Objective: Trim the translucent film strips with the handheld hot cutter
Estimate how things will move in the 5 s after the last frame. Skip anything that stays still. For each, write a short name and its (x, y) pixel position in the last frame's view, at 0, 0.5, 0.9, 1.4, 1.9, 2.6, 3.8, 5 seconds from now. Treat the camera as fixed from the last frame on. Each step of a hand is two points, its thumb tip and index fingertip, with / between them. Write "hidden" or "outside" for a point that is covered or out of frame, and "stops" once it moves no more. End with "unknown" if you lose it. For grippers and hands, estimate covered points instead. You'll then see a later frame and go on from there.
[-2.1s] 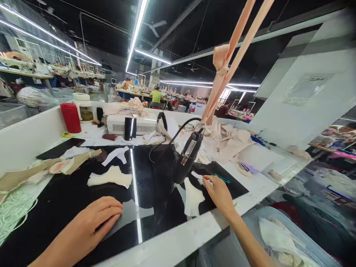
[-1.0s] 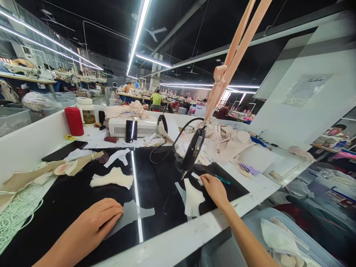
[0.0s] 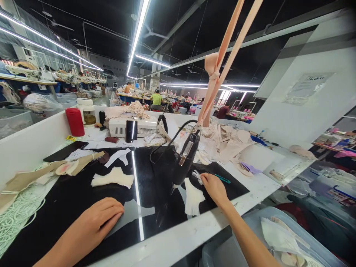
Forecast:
translucent film piece: (197, 177) (198, 177) (198, 178) (198, 177) (198, 177) hidden (203, 182) (159, 215)

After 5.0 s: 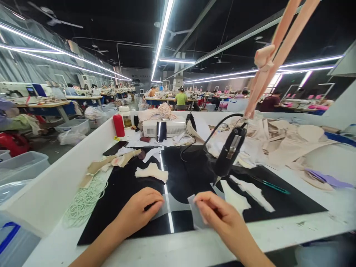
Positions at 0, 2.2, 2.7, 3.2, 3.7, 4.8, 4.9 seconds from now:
translucent film piece: (197, 211) (170, 220) (171, 219) (172, 213) (174, 208) stops
left hand: (162, 202)/(166, 206) (158, 208)/(153, 215) (165, 209)/(163, 219) (174, 209)/(167, 216) (168, 207)/(166, 205) (166, 212)/(167, 219) (164, 211)/(167, 218)

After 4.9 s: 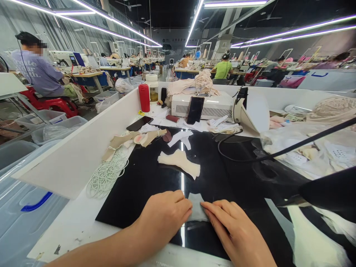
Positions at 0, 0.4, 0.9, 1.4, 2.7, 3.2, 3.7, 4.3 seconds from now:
black handheld hot cutter: (328, 191) (328, 191) (328, 191) (328, 191) (328, 191) (328, 191) outside (296, 165)
translucent film piece: (195, 207) (196, 207) (198, 205) (207, 217) stops
translucent film piece: (196, 208) (197, 208) (199, 207) (199, 201) (199, 200) (208, 219) stops
left hand: (185, 206)/(187, 214) (185, 207)/(188, 213) (199, 212)/(197, 209) (207, 227)/(204, 209) (209, 235)/(204, 212) (209, 243)/(202, 216) (210, 248)/(205, 216) (214, 251)/(203, 220)

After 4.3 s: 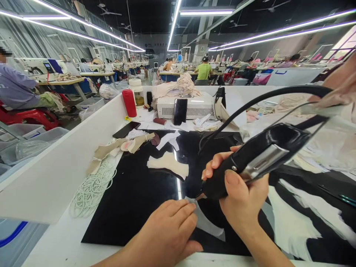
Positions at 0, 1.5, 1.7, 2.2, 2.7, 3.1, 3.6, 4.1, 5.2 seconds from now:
black handheld hot cutter: (256, 159) (255, 158) (251, 159) (239, 155) (284, 175) hidden hidden (340, 209) outside
left hand: (209, 249)/(197, 220) (206, 250)/(196, 220) (207, 251)/(197, 220) (207, 252)/(196, 219) (204, 246)/(199, 217) (200, 240)/(198, 219) (200, 229)/(201, 214) (203, 230)/(203, 220) (216, 248)/(217, 238)
right hand: (223, 167)/(232, 154) (220, 165)/(231, 153) (218, 162)/(229, 153) (211, 160)/(221, 151) (248, 175)/(253, 162) (295, 209)/(292, 186) (280, 193)/(286, 178) (262, 199)/(268, 188) (285, 213)/(287, 203)

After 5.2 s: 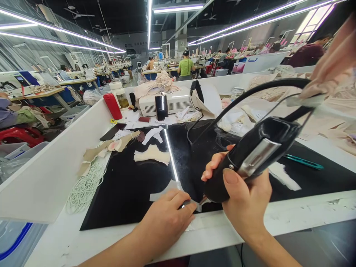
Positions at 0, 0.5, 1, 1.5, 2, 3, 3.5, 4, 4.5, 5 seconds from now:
black handheld hot cutter: (250, 157) (253, 159) (258, 165) (250, 148) (194, 143) (188, 149) (185, 149) (183, 150) (182, 155) (192, 149)
translucent film piece: (174, 189) (174, 189) (174, 189) (171, 187) (160, 190) (155, 201) stops
translucent film piece: (174, 189) (174, 189) (174, 189) (171, 187) (160, 190) (155, 201) stops
left hand: (195, 213)/(197, 207) (195, 214)/(198, 208) (191, 212)/(197, 208) (188, 206)/(192, 200) (158, 203)/(159, 197) (157, 204)/(160, 198) (155, 209)/(160, 205) (156, 208)/(159, 204) (154, 204)/(159, 201) (165, 204)/(165, 202)
right hand: (221, 167)/(229, 163) (221, 167)/(230, 162) (224, 173)/(233, 159) (214, 162)/(225, 145) (168, 158)/(181, 141) (163, 163)/(176, 148) (160, 163)/(173, 147) (159, 162)/(171, 148) (157, 167)/(170, 154) unknown

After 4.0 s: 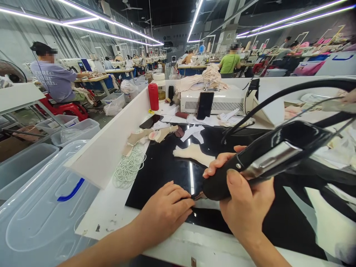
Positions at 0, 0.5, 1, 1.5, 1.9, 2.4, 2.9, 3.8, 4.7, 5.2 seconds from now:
black handheld hot cutter: (267, 159) (266, 166) (284, 162) (302, 159) (318, 156) (306, 159) (302, 161) (306, 179) (319, 160) (298, 157)
translucent film piece: (209, 204) (209, 204) (209, 204) (209, 204) (224, 205) (224, 203) (225, 203) (213, 209) (207, 190) (207, 195)
translucent film piece: (209, 204) (209, 204) (209, 204) (209, 204) (224, 205) (224, 203) (225, 203) (213, 209) (207, 190) (207, 195)
left hand: (191, 208)/(195, 205) (190, 203)/(193, 202) (198, 206)/(197, 204) (208, 211)/(223, 196) (205, 217)/(224, 195) (206, 227)/(220, 194) (208, 236)/(223, 193) (207, 235)/(225, 190) (184, 174)/(198, 177) (212, 226)/(210, 191)
right hand: (225, 164)/(237, 152) (224, 170)/(236, 159) unknown

